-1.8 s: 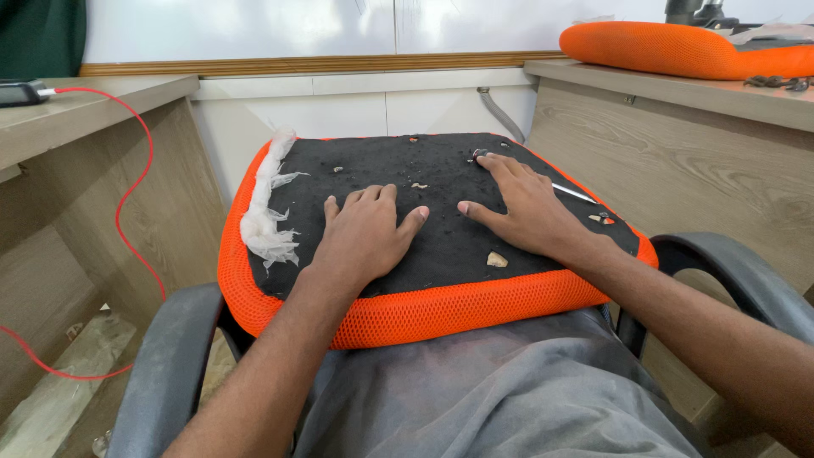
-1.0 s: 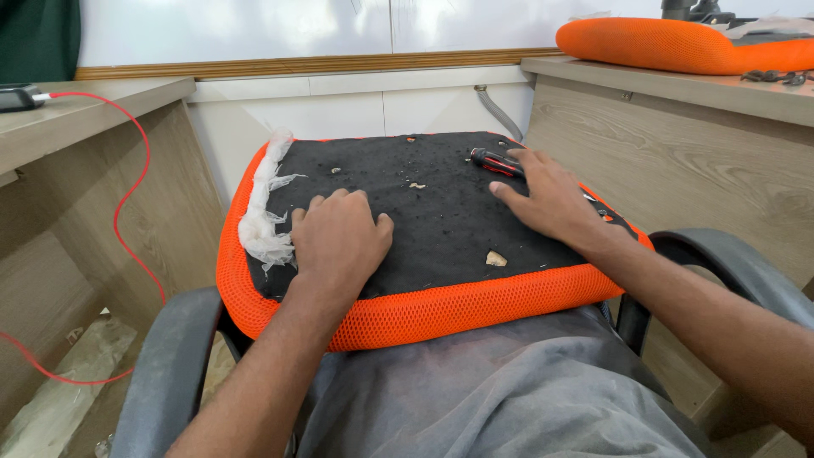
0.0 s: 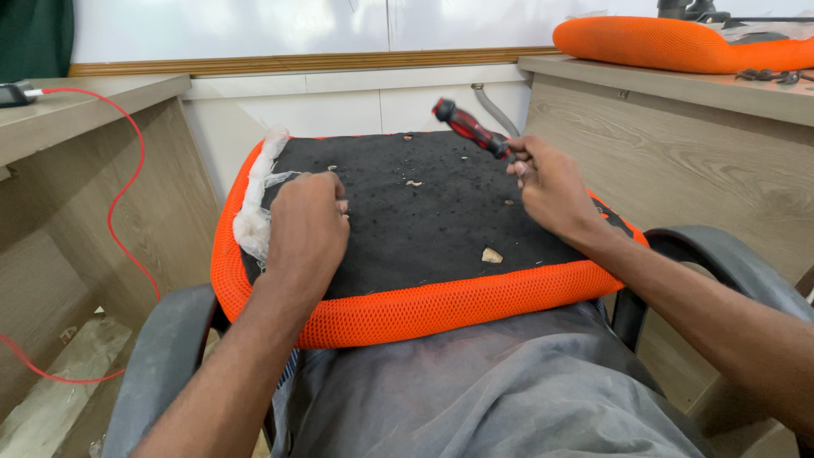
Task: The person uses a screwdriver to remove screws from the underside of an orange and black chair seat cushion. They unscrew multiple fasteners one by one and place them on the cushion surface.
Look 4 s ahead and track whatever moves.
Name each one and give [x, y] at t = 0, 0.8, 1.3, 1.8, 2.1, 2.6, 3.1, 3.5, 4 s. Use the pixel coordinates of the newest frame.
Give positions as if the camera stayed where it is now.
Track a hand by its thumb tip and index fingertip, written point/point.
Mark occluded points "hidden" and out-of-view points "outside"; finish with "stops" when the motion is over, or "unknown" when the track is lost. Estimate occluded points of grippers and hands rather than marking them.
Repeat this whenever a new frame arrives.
orange and black seat cushion: [426, 226] [426, 226] [426, 226] [426, 226] [426, 226] [431, 214] [419, 202] [422, 201] [426, 199]
red and black screwdriver: [490, 141] [530, 148] [513, 161] [554, 150] [575, 159] [596, 178] [584, 168] [604, 161] [587, 170]
silver screw: [374, 215] [418, 218] [389, 224] [409, 209] [411, 209] [415, 231] [345, 193] [336, 190] [315, 183]
left hand: [339, 201]/[338, 199] [409, 215]/[414, 216] [371, 232]/[377, 225] [380, 226]/[395, 205] [387, 207]/[396, 203] [398, 230]/[400, 223] [328, 191]/[339, 183] [371, 193]/[363, 181] [376, 227]/[358, 275]
right hand: [523, 170]/[509, 149] [502, 158]/[503, 151] [498, 162]/[498, 165] [502, 163]/[507, 161] [505, 175]/[507, 169] [524, 182]/[534, 165] [524, 143]/[525, 144] [563, 147]/[560, 156] [544, 160]/[545, 170]

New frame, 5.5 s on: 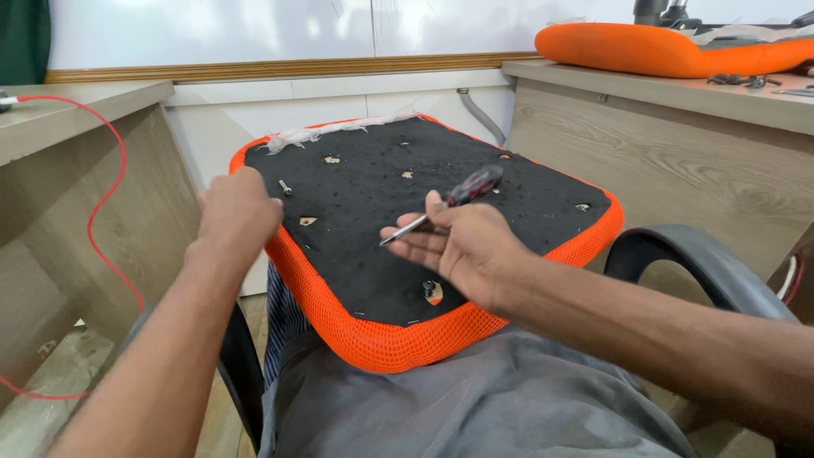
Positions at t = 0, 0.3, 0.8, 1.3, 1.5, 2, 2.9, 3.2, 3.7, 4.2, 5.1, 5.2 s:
red and black screwdriver: [450, 202] [543, 158] [537, 170] [479, 169] [461, 165] [442, 157] [424, 148] [404, 146] [409, 144] stops
dark metal screw: [429, 289] [429, 289] [429, 289] [429, 289] [398, 287] [398, 278] hidden hidden hidden hidden [397, 272] [397, 272]
left hand: [283, 204]/[260, 201] [363, 237]/[358, 236] [350, 219]/[363, 213] [397, 260]/[403, 254] [399, 282]/[402, 261] [402, 280]/[399, 268] [402, 271]/[393, 262] [402, 272]/[395, 261] [404, 272]/[395, 268] [406, 246]/[409, 257] [409, 227]/[414, 220] [410, 229]/[412, 226]
right hand: [431, 190]/[415, 216] [512, 176]/[522, 171] [501, 184]/[510, 185] [441, 207]/[453, 175] [435, 216]/[441, 179] [410, 213]/[427, 176] [401, 203]/[413, 167] [390, 214]/[402, 208] [392, 206]/[401, 208] [398, 204]/[396, 196] [419, 127]/[408, 132] [413, 136]/[408, 136]

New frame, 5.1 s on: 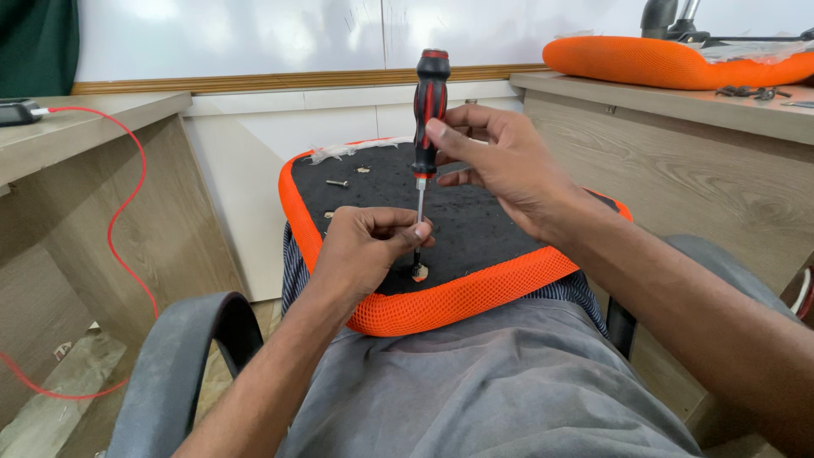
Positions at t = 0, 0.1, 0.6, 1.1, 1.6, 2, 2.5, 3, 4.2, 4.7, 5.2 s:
red and black screwdriver: [426, 150] [429, 150] [440, 151] [444, 151] [445, 154] [441, 152] [443, 153] [440, 152] [474, 148] [475, 138] [460, 149]
left hand: [426, 226]/[430, 220] [427, 228]/[429, 226] [423, 230]/[432, 227] [426, 230]/[431, 228] [423, 239]/[432, 235] [424, 245]/[429, 237] [419, 241]/[424, 234] [422, 246]/[425, 239] [472, 238]/[470, 223] [464, 225]/[469, 221] [461, 232]/[465, 226]
right hand: [437, 129]/[425, 135] [431, 138]/[426, 138] [436, 134]/[427, 137] [446, 131]/[436, 120] [457, 129]/[443, 121] [447, 134]/[435, 120] [454, 128]/[440, 116] [450, 131]/[440, 119] [484, 119]/[467, 109] [486, 106]/[473, 99] [462, 129]/[457, 112]

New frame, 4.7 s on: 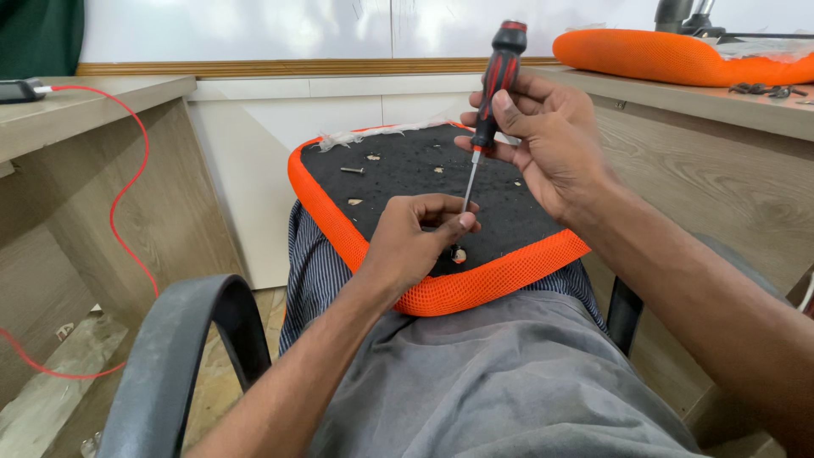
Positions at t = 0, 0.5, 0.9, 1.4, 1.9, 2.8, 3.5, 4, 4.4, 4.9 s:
red and black screwdriver: [485, 127] [470, 138] [477, 141] [474, 139] [475, 140] [472, 141] [479, 138] [482, 139] [479, 140] [474, 141]
left hand: [471, 215]/[475, 212] [467, 223]/[471, 217] [469, 227]/[474, 218] [470, 230]/[472, 224] [472, 231]/[473, 230] [472, 238]/[469, 235] outside outside outside [781, 322]/[810, 332]
right hand: [498, 94]/[484, 86] [473, 117]/[468, 99] [487, 109]/[476, 96] [483, 114]/[473, 97] [480, 117]/[470, 100] [484, 117]/[465, 103] [491, 113]/[468, 102] [492, 111]/[469, 103] [490, 113]/[467, 107] [488, 118]/[466, 107]

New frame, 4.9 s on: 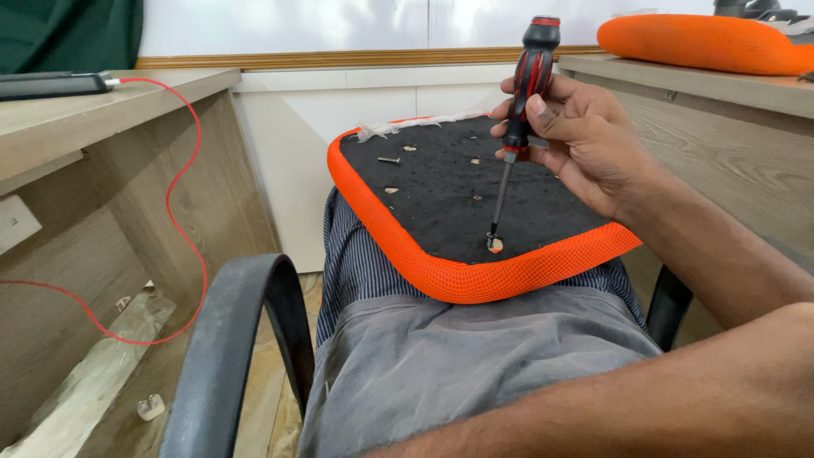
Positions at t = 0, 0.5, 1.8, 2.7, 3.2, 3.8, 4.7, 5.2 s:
left hand: outside outside [507, 226]/[509, 219] [503, 237]/[504, 232] [505, 216]/[504, 223] [510, 200]/[520, 211] [505, 218]/[510, 220] [504, 222]/[506, 221]

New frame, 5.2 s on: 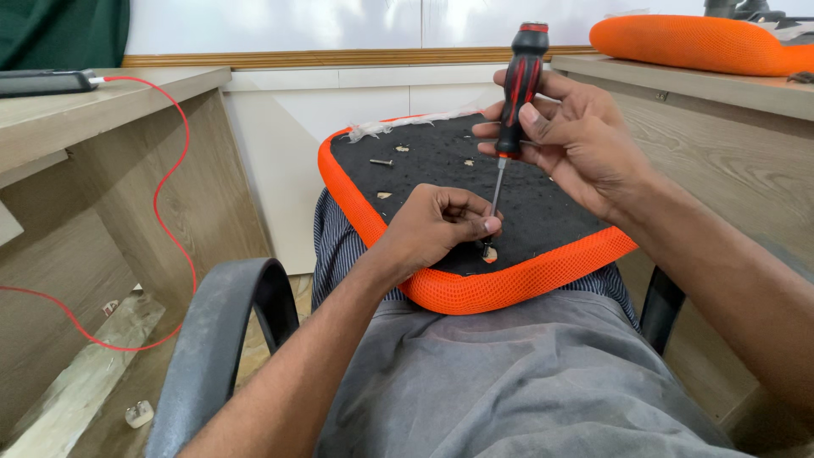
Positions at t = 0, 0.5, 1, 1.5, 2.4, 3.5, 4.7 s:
orange and black seat cushion: [473, 198] [473, 198] [473, 198] [473, 198] [473, 198] [491, 197] [478, 209]
red and black screwdriver: [510, 131] [508, 131] [508, 130] [503, 131] [516, 131] [631, 159] [606, 148]
left hand: [496, 224]/[498, 223] [496, 226]/[499, 222] [495, 227]/[496, 221] [494, 216]/[496, 220] [501, 255]/[494, 234] [474, 214]/[472, 211] [358, 194]/[347, 199]
right hand: [519, 111]/[501, 79] [522, 104]/[504, 85] [514, 105]/[504, 83] [517, 108]/[502, 88] [525, 100]/[499, 87] [620, 181]/[644, 183] [592, 168]/[606, 178]

